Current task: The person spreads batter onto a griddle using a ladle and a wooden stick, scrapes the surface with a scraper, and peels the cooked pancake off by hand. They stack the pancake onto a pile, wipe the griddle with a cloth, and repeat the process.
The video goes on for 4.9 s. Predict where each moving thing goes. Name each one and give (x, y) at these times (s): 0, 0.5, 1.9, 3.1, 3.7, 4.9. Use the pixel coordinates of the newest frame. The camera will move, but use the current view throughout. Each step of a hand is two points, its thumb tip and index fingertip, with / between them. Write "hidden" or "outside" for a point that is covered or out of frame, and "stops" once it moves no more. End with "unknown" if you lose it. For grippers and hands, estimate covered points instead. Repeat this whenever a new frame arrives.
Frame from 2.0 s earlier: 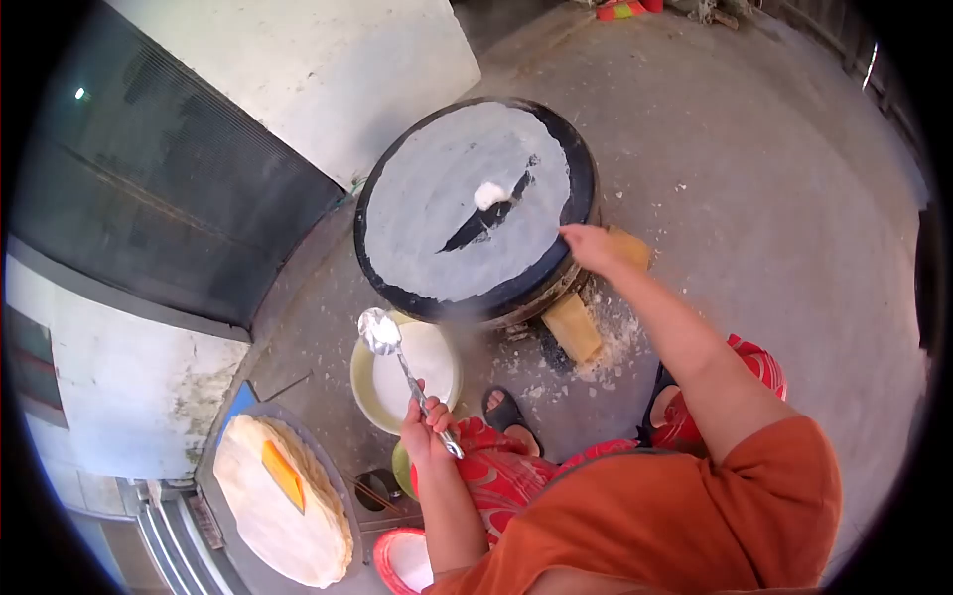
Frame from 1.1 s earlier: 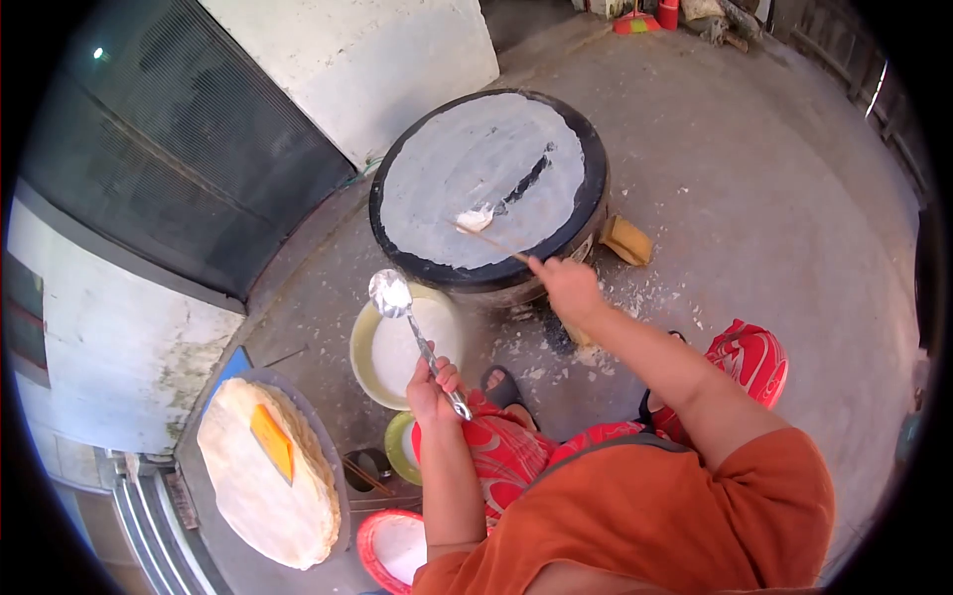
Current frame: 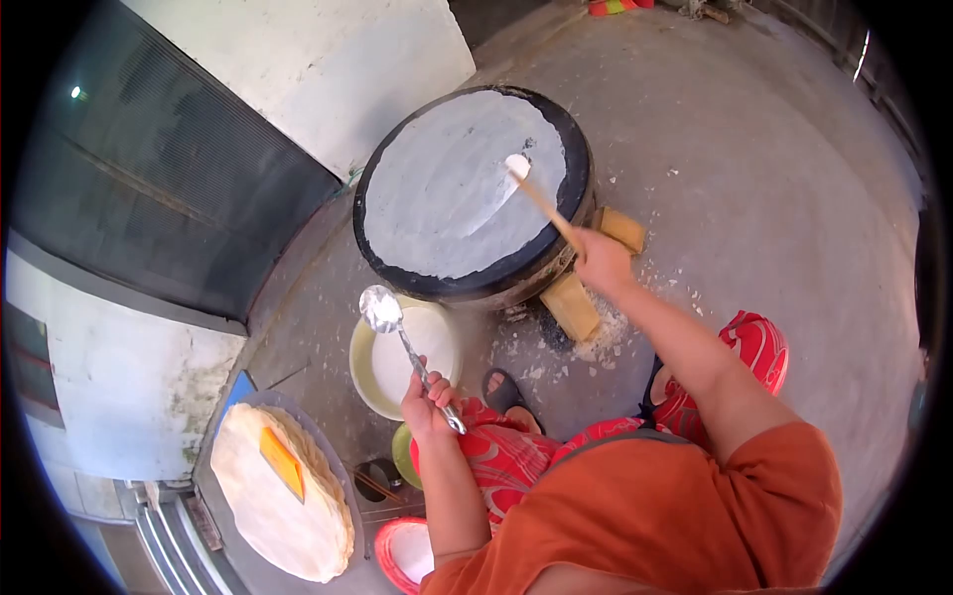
metal ladle: (407, 342) hidden (469, 292) (391, 390) hidden (413, 388)
long wooden stick: (548, 210) (574, 182) (538, 262) (513, 303) (531, 204) (499, 193)
right hand: (585, 259)/(573, 233) (596, 211)/(592, 196) (580, 286)/(569, 277) (560, 337)/(545, 306) (573, 258)/(568, 228) (530, 208)/(522, 201)

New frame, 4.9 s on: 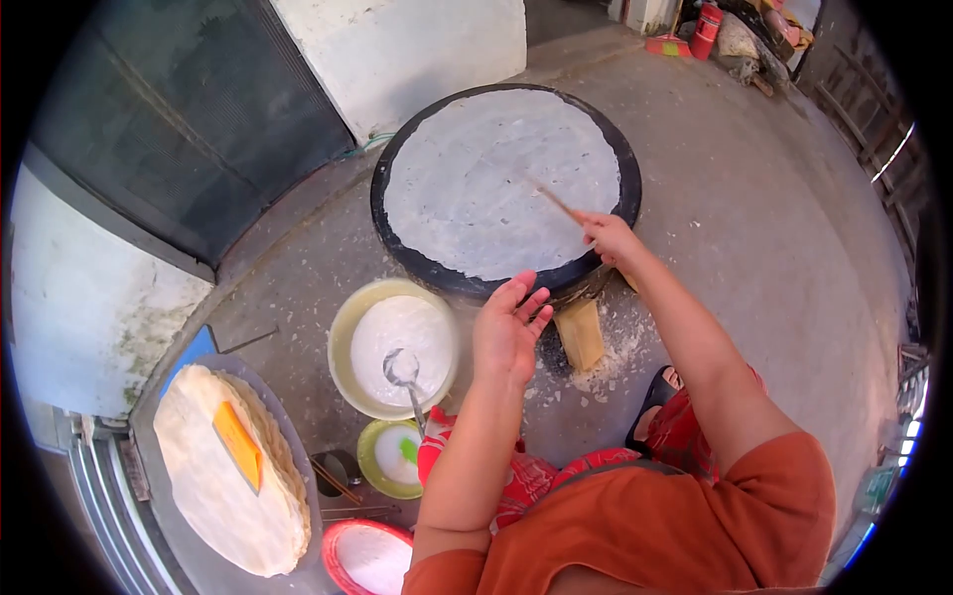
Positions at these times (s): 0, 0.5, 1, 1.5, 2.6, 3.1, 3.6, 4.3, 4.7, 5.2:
long wooden stick: (557, 202) (551, 173) (520, 157) (497, 210) (461, 165) (476, 179) (498, 175) (532, 197) (524, 218) (537, 208)
right hand: (588, 227)/(577, 217) (582, 199)/(573, 186) (548, 196)/(542, 193) (542, 233)/(527, 230) (498, 198)/(491, 194) (506, 202)/(496, 194) (535, 211)/(526, 200) (555, 235)/(544, 223) (573, 253)/(562, 238) (586, 262)/(578, 241)

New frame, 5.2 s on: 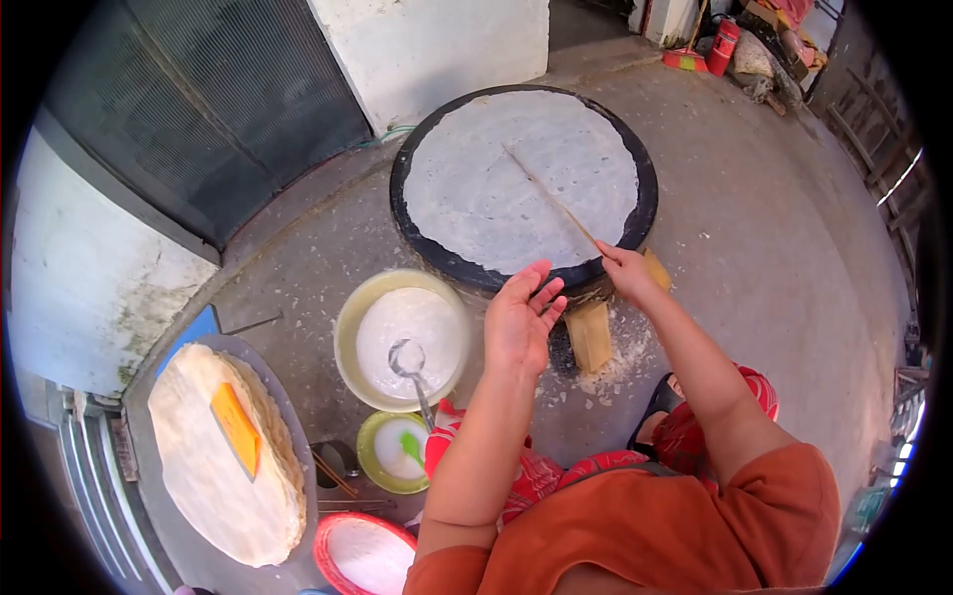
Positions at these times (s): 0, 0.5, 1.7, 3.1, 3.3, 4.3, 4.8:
long wooden stick: (558, 205) (555, 215) (637, 257) (617, 279) (579, 339) (437, 332) (437, 332)
right hand: (603, 261)/(596, 241) (618, 270)/(609, 254) (666, 321)/(659, 305) (655, 377)/(653, 354) (635, 406)/(627, 383) (550, 414)/(542, 399) (583, 420)/(578, 410)

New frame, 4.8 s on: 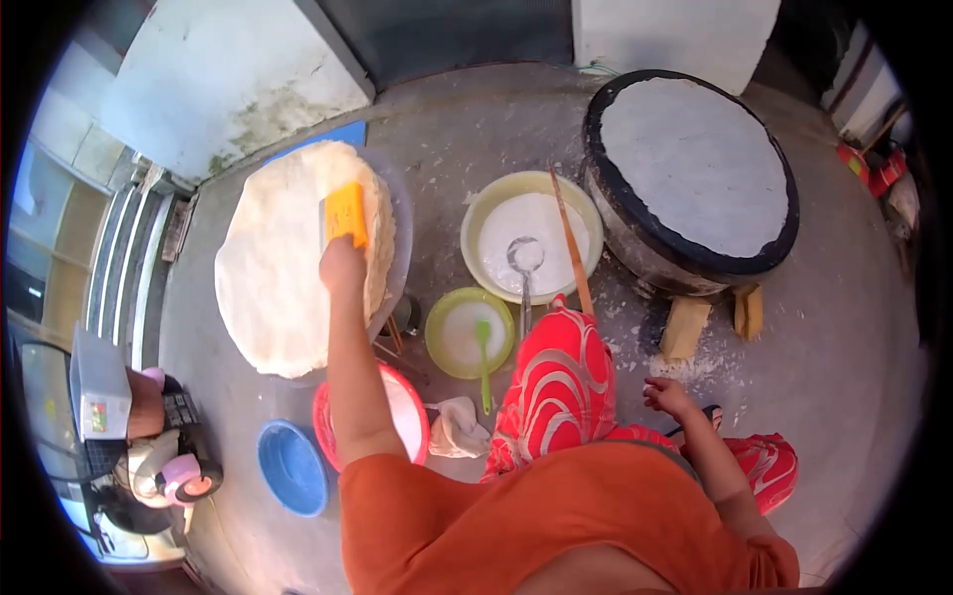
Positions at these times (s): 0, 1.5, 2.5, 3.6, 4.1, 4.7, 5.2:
orange scraper: (344, 217) (807, 211) (685, 63) (792, 220) (726, 277) (725, 262) (711, 226)
left hand: (358, 243)/(351, 238) (602, 299)/(581, 277) (609, 245)/(590, 244) (592, 318)/(586, 300) (617, 319)/(613, 302) (666, 239)/(680, 204) (685, 187)/(685, 184)
right hand: (647, 391)/(646, 381) (814, 210)/(825, 208) (703, 65)/(694, 49) (798, 227)/(806, 224) (732, 289)/(746, 283) (742, 287)/(738, 271) (726, 249)/(720, 233)

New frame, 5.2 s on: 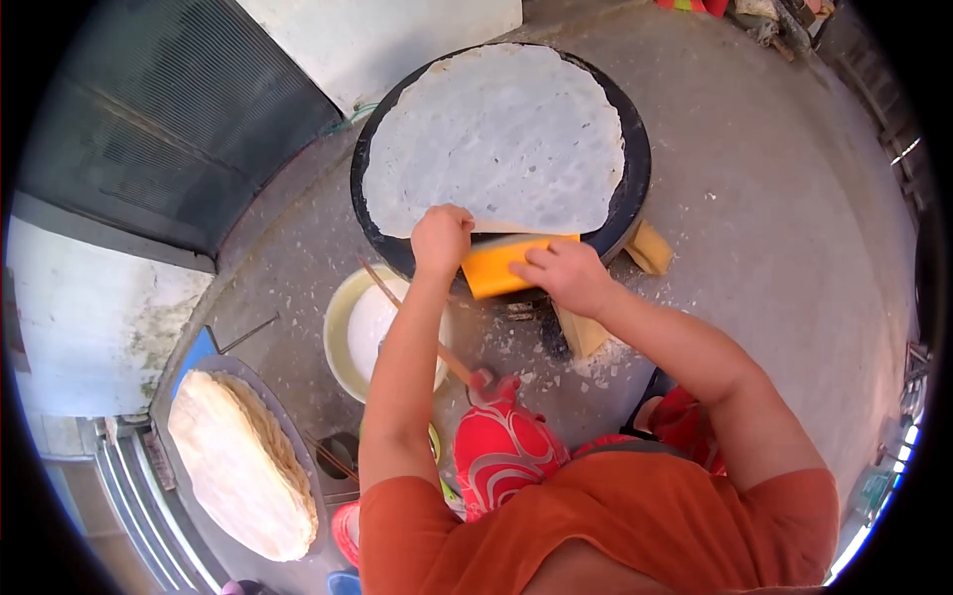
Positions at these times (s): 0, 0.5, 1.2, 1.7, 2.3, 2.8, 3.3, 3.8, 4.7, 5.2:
orange scraper: (509, 265) (457, 240) (480, 258) (588, 316) (492, 262) (199, 291) (313, 502) (397, 364) (237, 454) (223, 410)
large thin pancake: (494, 141) (494, 123) (491, 116) (496, 200) (274, 291) (186, 351) (229, 482) (248, 463) stops
left hand: (467, 225)/(466, 220) (445, 177)/(439, 174) (442, 153)/(450, 140) (431, 317)/(411, 311) (144, 356)/(138, 349) (113, 446)/(108, 440) (258, 571)/(248, 569) (285, 557)/(281, 550) (253, 486)/(252, 484) (236, 442)/(233, 438)
right hand: (542, 280)/(522, 269) (480, 251)/(471, 243) (521, 264)/(503, 250) (634, 330)/(620, 304) (442, 185)/(450, 75) (88, 302)/(89, 280) (244, 500)/(221, 496) (338, 352)/(329, 327) (338, 422)/(339, 409) (431, 371)/(430, 366)

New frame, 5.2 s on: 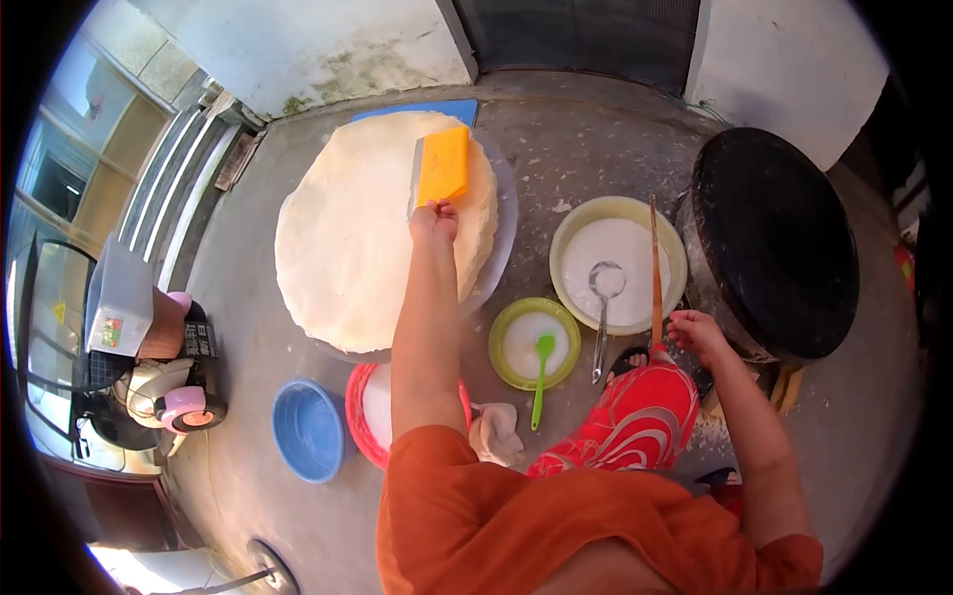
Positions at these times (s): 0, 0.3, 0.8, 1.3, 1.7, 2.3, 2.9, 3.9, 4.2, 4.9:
metal ladle: (603, 308) (603, 308) (603, 308) (603, 308) (603, 308) (603, 308) (603, 308) (603, 306) (613, 286) (615, 292)
long wooden stick: (657, 280) (657, 280) (676, 274) (725, 274) (619, 320) (585, 332) (585, 330) (697, 317) (745, 330) (761, 338)
green plastic brush: (541, 372) (541, 372) (541, 372) (541, 368) (540, 353) (520, 344) (529, 349) (544, 345) stops
left hand: (429, 201)/(431, 196) (419, 211)/(444, 203) (542, 348)/(543, 338) (543, 385)/(535, 372) (539, 394)/(532, 384) (527, 378)/(527, 383) (533, 389)/(535, 394) (596, 313)/(611, 323) (606, 331)/(608, 341) (600, 319)/(591, 322)
right hand: (675, 320)/(672, 316) (665, 337)/(666, 335) (681, 339)/(681, 336) (747, 313)/(743, 288) (664, 341)/(657, 326) (641, 340)/(631, 330) (638, 346)/(627, 329) (750, 388)/(742, 380) (770, 416)/(766, 405) (771, 427)/(771, 412)

